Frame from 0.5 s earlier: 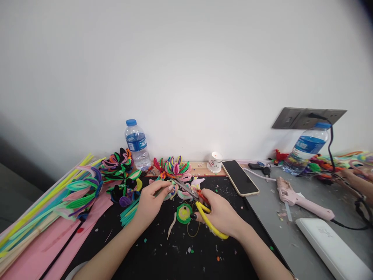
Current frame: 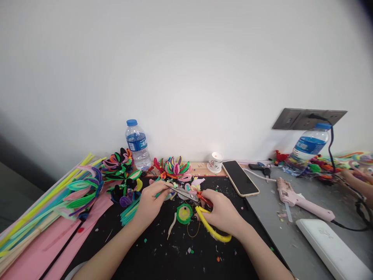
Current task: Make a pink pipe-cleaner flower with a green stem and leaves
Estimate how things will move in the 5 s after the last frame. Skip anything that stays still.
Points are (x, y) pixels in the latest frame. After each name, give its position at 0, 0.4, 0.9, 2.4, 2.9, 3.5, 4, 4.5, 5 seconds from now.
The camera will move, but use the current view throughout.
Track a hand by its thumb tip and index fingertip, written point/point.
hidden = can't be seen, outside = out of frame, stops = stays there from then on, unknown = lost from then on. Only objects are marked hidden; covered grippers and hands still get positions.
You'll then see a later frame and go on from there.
left hand: (169, 188)/(172, 191) (174, 190)/(175, 194) (169, 202)/(172, 198) (169, 187)/(171, 192) (172, 196)/(173, 195) (174, 190)/(175, 192) (175, 191)/(177, 191) (176, 192)/(177, 192) (178, 194)/(180, 198)
right hand: (199, 214)/(207, 208) (204, 211)/(212, 209) (205, 215)/(212, 210) (197, 211)/(208, 211) (202, 215)/(212, 210) (197, 215)/(203, 205) (196, 217)/(203, 207) (201, 212)/(207, 209) (210, 206)/(214, 210)

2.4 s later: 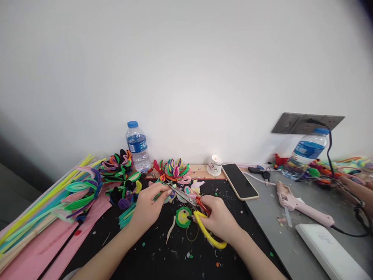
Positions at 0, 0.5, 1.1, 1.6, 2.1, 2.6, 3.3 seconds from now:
red and yellow handled scissors: (195, 203) (196, 206) (195, 201) (195, 203) (195, 203) (201, 203) (214, 186)
pale green pipe-cleaner piece: (171, 194) (171, 200) (172, 198) (174, 199) (174, 201) (176, 201) (180, 206)
left hand: (168, 190)/(170, 195) (172, 199)/(172, 198) (174, 193)/(174, 195) (174, 194)/(176, 194) (175, 195)/(177, 195) (178, 197)/(179, 201) (178, 195)/(178, 200)
right hand: (196, 215)/(208, 214) (201, 219)/(211, 214) (196, 219)/(202, 208) (195, 221)/(203, 211) (200, 215)/(207, 212) (209, 210)/(213, 214) (218, 195)/(219, 191)

